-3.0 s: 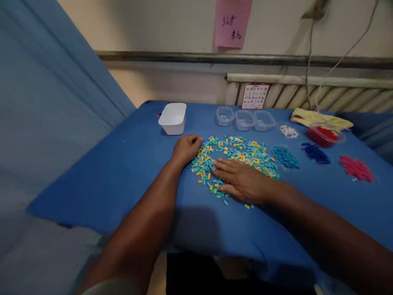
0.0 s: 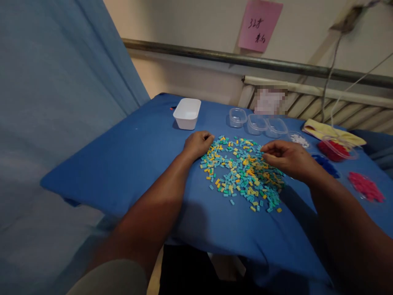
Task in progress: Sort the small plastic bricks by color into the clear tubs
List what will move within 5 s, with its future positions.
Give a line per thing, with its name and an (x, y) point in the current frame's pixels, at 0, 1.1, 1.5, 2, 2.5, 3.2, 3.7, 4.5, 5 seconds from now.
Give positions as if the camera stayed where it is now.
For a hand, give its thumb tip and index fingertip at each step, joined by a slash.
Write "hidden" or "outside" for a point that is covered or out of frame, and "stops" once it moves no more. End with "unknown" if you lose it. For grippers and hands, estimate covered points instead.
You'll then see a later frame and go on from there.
pile of mixed turquoise and yellow bricks: (244, 170) (244, 170) (249, 170) (249, 165) (250, 170) (253, 170) stops
left hand: (214, 137)/(212, 142) (215, 137)/(216, 136) (242, 160)/(239, 147) (279, 211)/(271, 181) (224, 154)/(220, 142) (211, 159)/(209, 149) (230, 173)/(229, 173) (205, 172)/(210, 167) (187, 163)/(186, 158)
right hand: (263, 157)/(262, 154) (299, 158)/(295, 155) (282, 158)/(276, 157) (274, 161)/(268, 159) (270, 163)/(264, 163) (268, 179)/(260, 179) (294, 181)/(285, 179) (291, 181)/(284, 179) (299, 193)/(290, 187)

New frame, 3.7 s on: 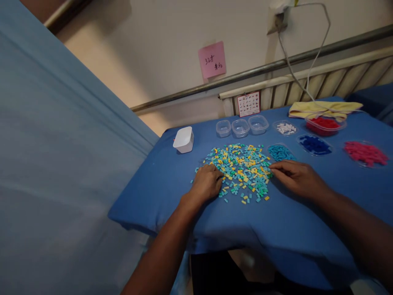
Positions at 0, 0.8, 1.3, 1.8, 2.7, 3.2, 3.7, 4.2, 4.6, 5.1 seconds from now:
left hand: (222, 178)/(224, 178) (202, 183)/(206, 178) (188, 180)/(189, 176) (206, 177)/(210, 175) (235, 194)/(237, 191) (218, 172)/(222, 171) (240, 178)/(239, 175) (272, 221)/(265, 217) (251, 213)/(256, 213) (213, 179)/(209, 169)
right hand: (275, 171)/(269, 171) (274, 172)/(270, 171) (281, 180)/(276, 177) unknown

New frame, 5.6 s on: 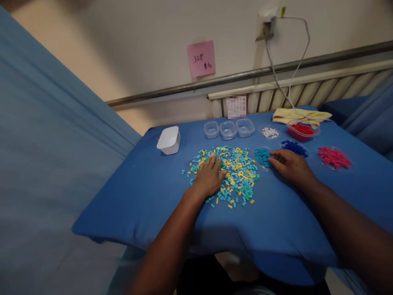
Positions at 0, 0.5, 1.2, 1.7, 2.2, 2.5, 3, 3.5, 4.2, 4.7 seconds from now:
clear tub of teal-blue bricks: (263, 157) (263, 157) (263, 157) (263, 157) (263, 157) (264, 155) (267, 158) (324, 174) (322, 164) (322, 168)
pile of mixed turquoise and yellow bricks: (226, 173) (226, 173) (221, 173) (226, 174) (225, 172) (225, 170) (218, 172) (218, 172) (218, 172) (223, 173)
left hand: (225, 171)/(219, 160) (211, 168)/(206, 158) (270, 200)/(261, 178) (214, 170)/(211, 160) (210, 172)/(206, 162) (220, 168)/(217, 157) (186, 162)/(186, 157) (189, 162)/(188, 157) (190, 164)/(189, 159) (203, 157)/(205, 152)
right hand: (269, 159)/(268, 155) (273, 156)/(269, 154) (276, 156)/(274, 154) (276, 156)/(273, 155) (274, 156)/(274, 151) (261, 166)/(270, 150) (267, 169)/(274, 150) (323, 188)/(337, 169) (318, 177)/(330, 160) (275, 170)/(272, 159)

